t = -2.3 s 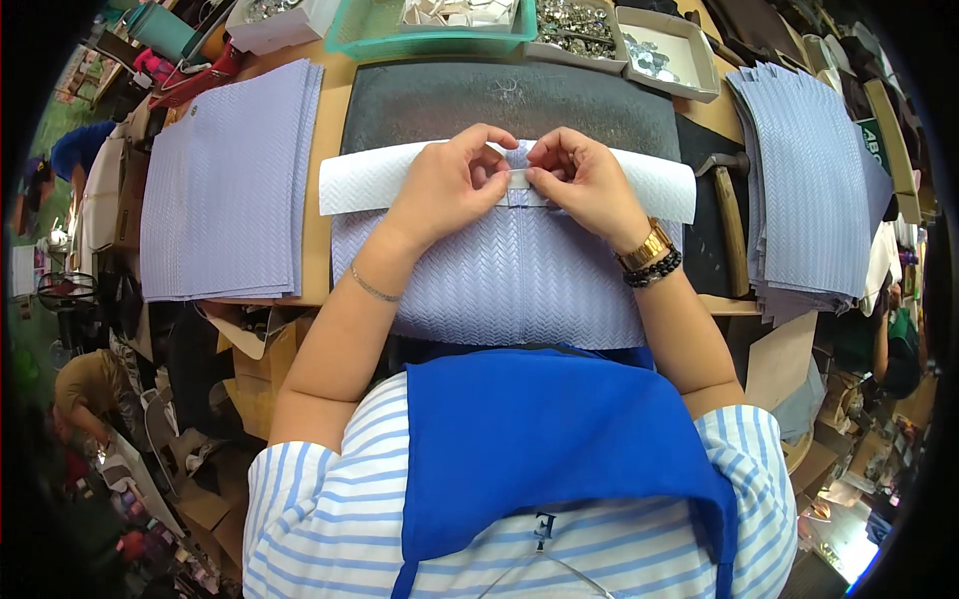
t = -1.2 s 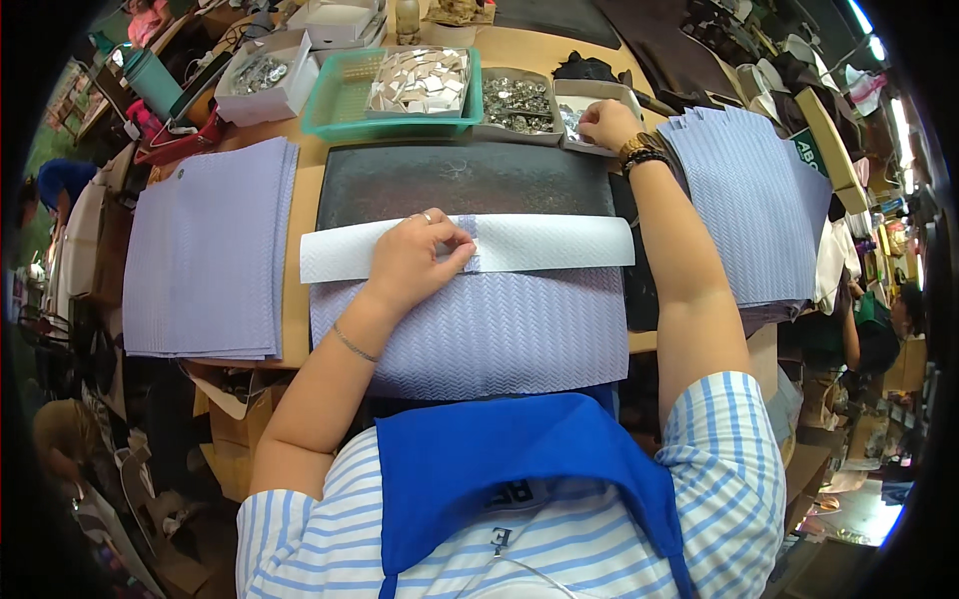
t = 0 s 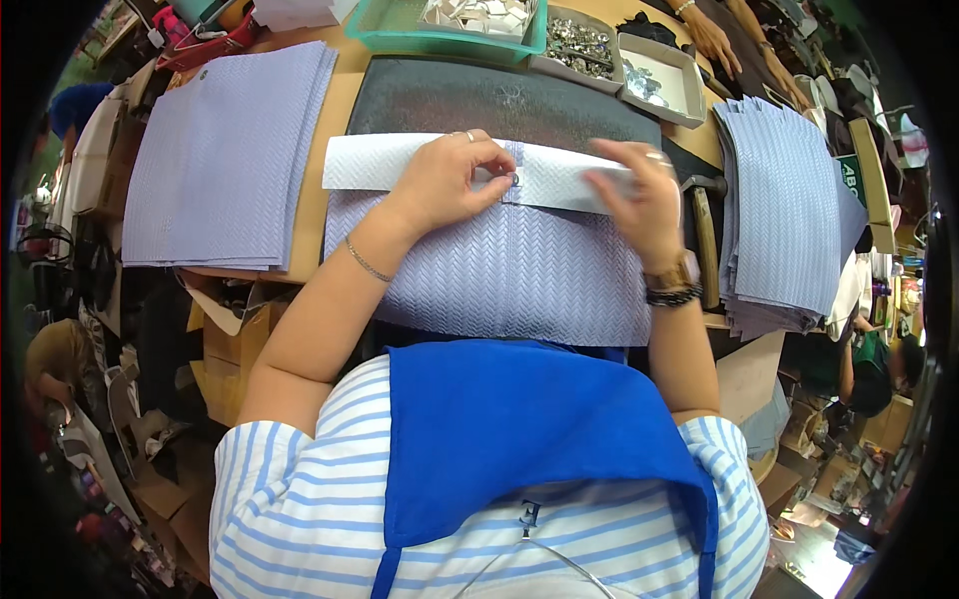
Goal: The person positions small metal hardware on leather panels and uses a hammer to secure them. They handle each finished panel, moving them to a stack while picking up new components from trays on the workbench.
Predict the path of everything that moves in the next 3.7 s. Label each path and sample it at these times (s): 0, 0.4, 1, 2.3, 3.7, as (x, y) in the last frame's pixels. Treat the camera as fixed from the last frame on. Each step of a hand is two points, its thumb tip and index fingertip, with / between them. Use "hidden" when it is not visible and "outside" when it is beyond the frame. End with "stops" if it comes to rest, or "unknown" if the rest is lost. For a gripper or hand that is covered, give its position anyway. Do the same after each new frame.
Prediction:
lavender woven leather panel: (506, 249) (508, 250) (498, 248) (496, 248) (230, 167)
wooden-handled hammer: (704, 237) (714, 232) (582, 198) (582, 185) (705, 239)
left hand: (507, 182)/(508, 167) (513, 180)/(514, 171) (503, 179)/(500, 170) (512, 207)/(502, 109) (219, 175)/(177, 149)
right hand: (595, 175)/(604, 147) (704, 237)/(717, 225) (592, 245)/(603, 183) (605, 234)/(593, 172) (755, 215)/(779, 199)

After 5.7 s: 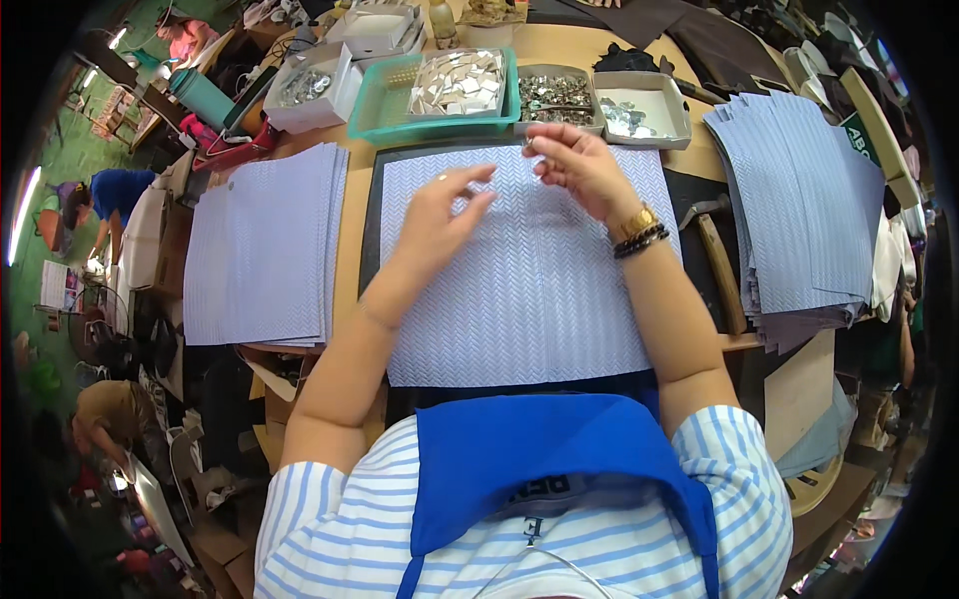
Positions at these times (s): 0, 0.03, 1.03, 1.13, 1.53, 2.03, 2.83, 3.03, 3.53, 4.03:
lavender woven leather panel: (524, 270) (524, 270) (533, 266) (529, 267) (526, 266) (524, 267) (529, 288) (532, 288) (520, 285) (516, 292)
left hand: (483, 198)/(483, 171) (498, 188)/(499, 163) (523, 157)/(519, 141) (516, 155)/(509, 137) (516, 141)/(510, 143) (519, 148)/(513, 143) (534, 234)/(532, 222) (542, 232)/(535, 225) (543, 231)/(535, 226) (537, 233)/(531, 218)
right hand: (539, 133)/(532, 125) (537, 140)/(528, 133) (545, 159)/(542, 141) (544, 162)/(545, 147) (536, 166)/(541, 155) (533, 166)/(532, 151) (549, 236)/(551, 224) (532, 134)/(534, 126) (505, 87)/(505, 86) (503, 99)/(502, 93)

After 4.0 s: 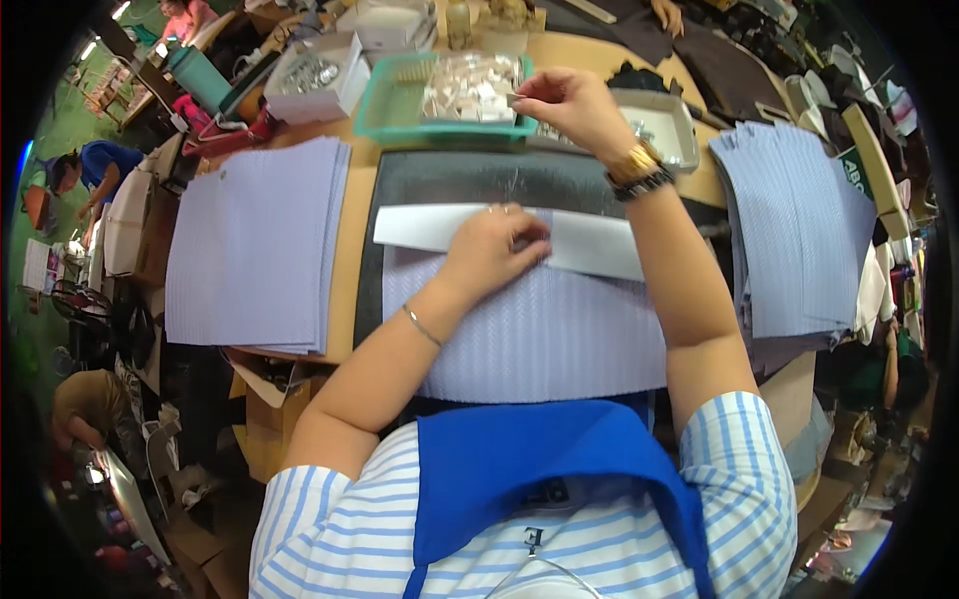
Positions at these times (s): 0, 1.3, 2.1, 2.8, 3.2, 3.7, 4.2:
lavender woven leather panel: (521, 305) (531, 313) (533, 312) (534, 311) (540, 309) (543, 306) (535, 310)
small white backing pad: (515, 97) (545, 240) (545, 241) (544, 245) (549, 243) (555, 241) (538, 240)
left hand: (547, 248)/(542, 232) (536, 235)/(534, 219) (532, 241)/(528, 222) (536, 242)/(533, 223) (545, 242)/(537, 240) (551, 242)/(541, 241) (528, 239)/(536, 216)
right hand: (524, 106)/(523, 100) (551, 234)/(558, 224) (554, 239)/(559, 220) (553, 238)/(557, 218) (636, 148)/(631, 138) (648, 139)/(648, 133) (553, 241)/(550, 222)

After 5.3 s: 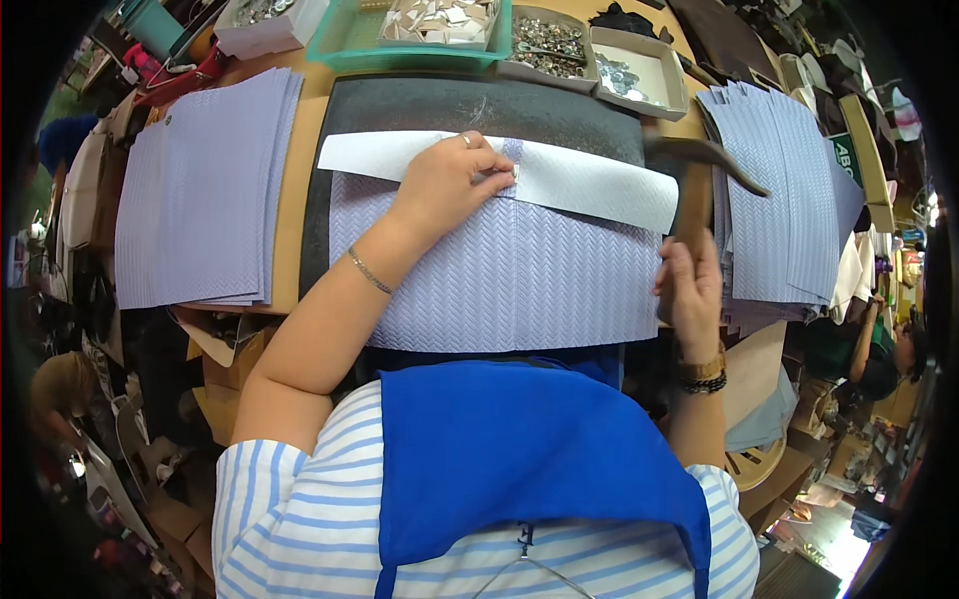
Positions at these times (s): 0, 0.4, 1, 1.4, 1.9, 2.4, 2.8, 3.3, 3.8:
lavender woven leather panel: (502, 250) (497, 251) (500, 250) (499, 250) (495, 233) (451, 202) (229, 186) (213, 200) (203, 191)
wooden-handled hammer: (692, 213) (579, 213) (582, 196) (570, 183) (702, 214) (698, 239) stops
metal snap fastener: hidden hidden hidden hidden hidden (490, 88) (217, 105) (180, 111) (175, 114)
left hand: (505, 179)/(507, 167) (502, 177)/(502, 165) (509, 192)/(505, 142) (511, 197)/(481, 88) (390, 129)/(377, 91) (337, 148)/(327, 141) (151, 174)/(113, 169) (166, 187)/(146, 191) (192, 173)/(175, 153)
right hand: (666, 247)/(673, 215) (589, 258)/(602, 195) (601, 241)/(588, 175) (600, 233)/(571, 164) (690, 241)/(709, 202) (627, 242)/(636, 209) (592, 255)/(595, 226) (761, 219)/(786, 195) (777, 227)/(798, 208)

